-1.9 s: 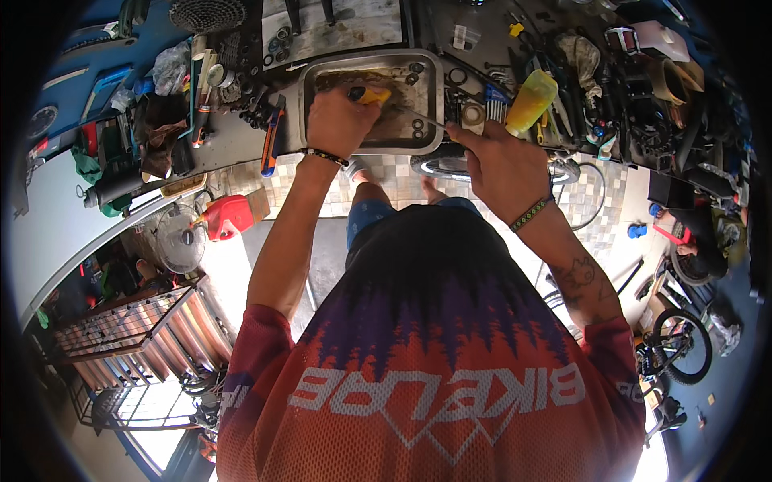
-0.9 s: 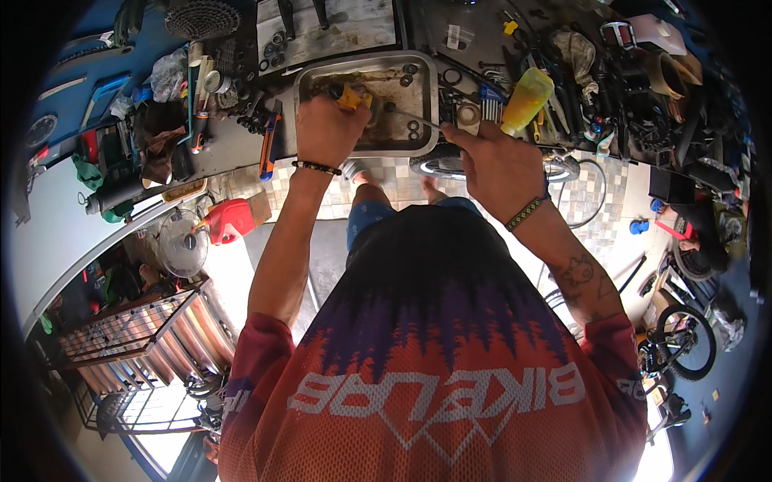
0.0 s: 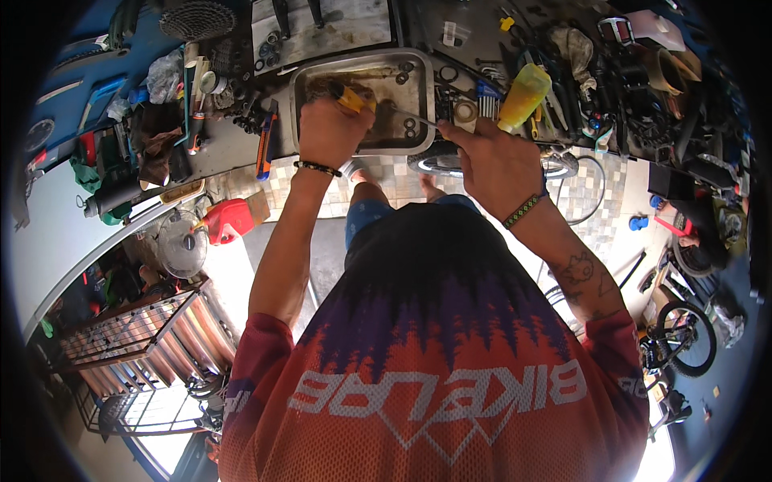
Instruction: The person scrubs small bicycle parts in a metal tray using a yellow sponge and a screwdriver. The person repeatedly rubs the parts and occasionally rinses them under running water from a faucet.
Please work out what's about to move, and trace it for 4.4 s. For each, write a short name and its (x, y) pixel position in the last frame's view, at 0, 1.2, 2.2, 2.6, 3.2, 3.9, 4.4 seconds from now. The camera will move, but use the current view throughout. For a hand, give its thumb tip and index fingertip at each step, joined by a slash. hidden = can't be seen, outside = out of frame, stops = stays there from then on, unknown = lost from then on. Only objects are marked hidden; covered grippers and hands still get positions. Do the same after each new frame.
yellow-handled cleaning brush: (351, 99) (364, 99) (326, 105) (342, 101) (336, 101) (331, 102) (327, 100)
left hand: (367, 105)/(353, 117) (373, 109)/(361, 101) (341, 103)/(345, 102) (358, 105)/(353, 114) (351, 102)/(352, 99) (347, 104)/(348, 98) (341, 103)/(339, 96)
right hand: (467, 151)/(444, 126) (467, 152)/(444, 127) (466, 149)/(443, 125) (482, 152)/(460, 128) (474, 149)/(453, 125) (472, 147)/(450, 124) (462, 146)/(440, 124)

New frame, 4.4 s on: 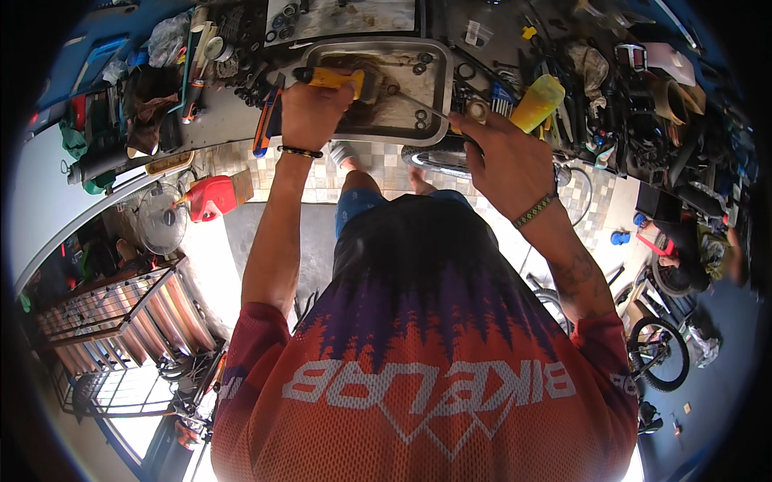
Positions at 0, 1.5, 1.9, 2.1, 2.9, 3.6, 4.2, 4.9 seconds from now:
yellow-handled cleaning brush: (337, 81) (375, 87) (372, 80) (368, 85) (360, 86) (355, 89) (364, 89) (366, 88)
screwdriver with black and yellow handle: (449, 118) (451, 135) stops
left hand: (351, 86)/(350, 79) (386, 96)/(379, 85) (387, 89)/(388, 79) (387, 95)/(389, 84) (374, 96)/(377, 84) (378, 86)/(383, 81) (383, 90)/(388, 92) (390, 88)/(391, 91)
right hand: (474, 144)/(454, 119) (469, 176)/(463, 140) (466, 177)/(460, 138) (452, 174)/(455, 138) (463, 174)/(462, 136) (457, 173)/(463, 140) (456, 175)/(454, 136) (446, 171)/(459, 136)

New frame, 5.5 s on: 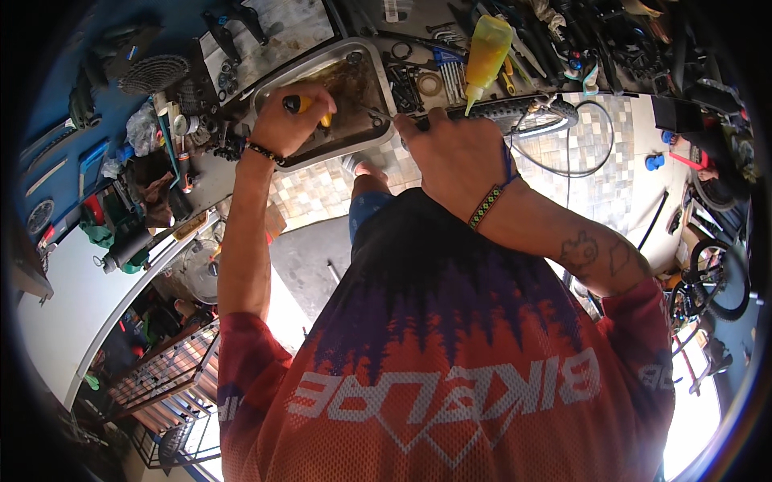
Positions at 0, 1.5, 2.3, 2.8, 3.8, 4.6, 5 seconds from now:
yellow-handled cleaning brush: (309, 107) (299, 105) (305, 111) (290, 111) (308, 108) (297, 116) (319, 101)
screwdriver with black and yellow handle: (397, 120) (390, 90) (405, 106) (403, 109) (412, 100) (404, 97) (400, 109)
small metal bearing ring: hidden hidden (345, 100) (342, 101) hidden (364, 112) (364, 112)
small metal bearing ring: (354, 70) (354, 70) (354, 70) (354, 70) (354, 70) (350, 79) (351, 93)
left hand: (329, 99)/(333, 101) (316, 101)/(323, 105) (325, 104)/(331, 108) (311, 106)/(315, 104) (324, 108)/(326, 104) (311, 112)/(311, 109) (324, 99)/(322, 87)
right hand: (409, 163)/(413, 123) (414, 98)/(418, 100) (440, 120)/(408, 102) (436, 127)/(410, 106) (445, 118)/(416, 96) (433, 118)/(407, 95) (435, 134)/(406, 106)

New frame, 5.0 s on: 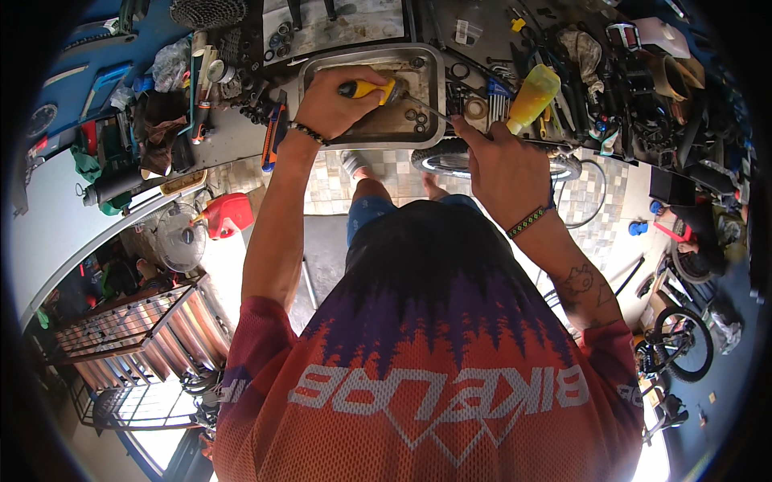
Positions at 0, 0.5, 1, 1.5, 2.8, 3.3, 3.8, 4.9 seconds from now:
yellow-handled cleaning brush: (372, 90) (369, 84) (377, 94) (376, 96) (360, 88) (363, 89) (333, 85) (294, 106)
screwdriver with black and yellow handle: (452, 122) (455, 130) (453, 129) (453, 131) (446, 118) (445, 118) (447, 121) (430, 115)
left hand: (377, 91)/(378, 79) (376, 86)/(376, 74) (382, 97)/(380, 85) (390, 99)/(382, 88) (381, 90)/(375, 80) (377, 93)/(373, 84) (354, 89)/(347, 83) (311, 106)/(308, 104)
right hand: (477, 153)/(458, 121) (467, 177)/(464, 131) (467, 175)/(461, 129) (473, 170)/(459, 130) (458, 171)/(453, 118) (458, 169)/(450, 119) (464, 161)/(457, 123) (459, 128)/(441, 111)

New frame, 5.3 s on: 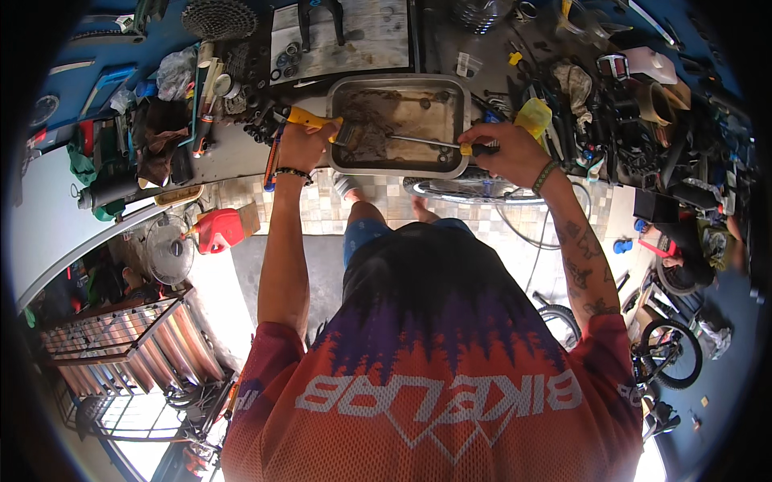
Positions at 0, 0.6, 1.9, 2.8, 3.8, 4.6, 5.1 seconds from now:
yellow-handled cleaning brush: (314, 122) (344, 121) (382, 117) (370, 106) (376, 110) (388, 114) (391, 108)
screwdriver with black and yellow handle: (451, 146) (473, 147) (473, 146) (470, 153) (460, 152) (466, 154) (468, 158)
left hand: (334, 127)/(328, 127) (365, 128)/(353, 123) (401, 129)/(380, 137) (392, 116)/(381, 125) (395, 120)/(378, 126) (402, 129)/(383, 128) (399, 124)/(379, 109)
right hand: (478, 158)/(462, 139) (504, 170)/(486, 147) (499, 171)/(475, 147) (494, 177)/(479, 156) (483, 177)/(467, 154) (488, 180)/(471, 155) (491, 183)/(474, 161)

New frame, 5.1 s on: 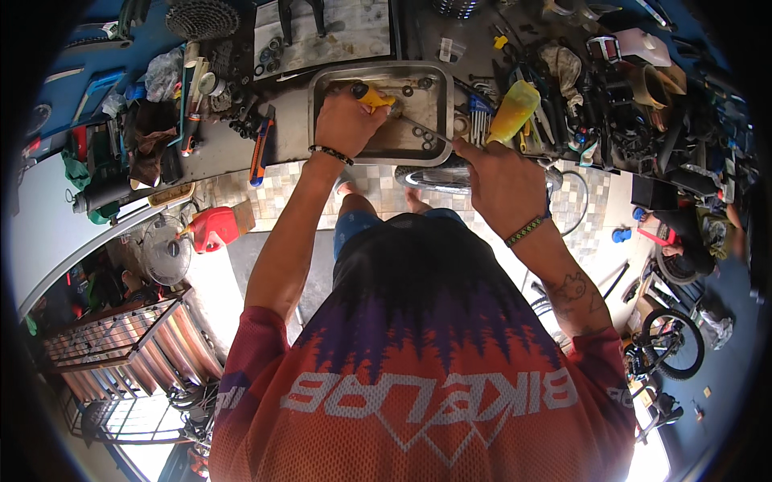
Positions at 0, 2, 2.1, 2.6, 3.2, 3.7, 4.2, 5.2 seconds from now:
yellow-handled cleaning brush: (374, 98) (342, 98) (345, 97) (353, 95) (371, 101) (375, 99) stops
screwdriver with black and yellow handle: (452, 143) (449, 133) (447, 135) (439, 126) (440, 134) (445, 136) stops
left hand: (383, 113)/(363, 99) (361, 102)/(346, 115) (367, 104)/(352, 111) (375, 100)/(366, 92) (385, 105)/(378, 93) (387, 106)/(374, 100) (387, 110)/(367, 104) (387, 107)/(364, 110)
right hand: (477, 168)/(459, 146) (468, 158)/(450, 133) (466, 157)/(448, 134) (454, 152)/(439, 128) (456, 159)/(443, 134) (464, 166)/(450, 138) (471, 172)/(459, 146) (469, 171)/(454, 144)

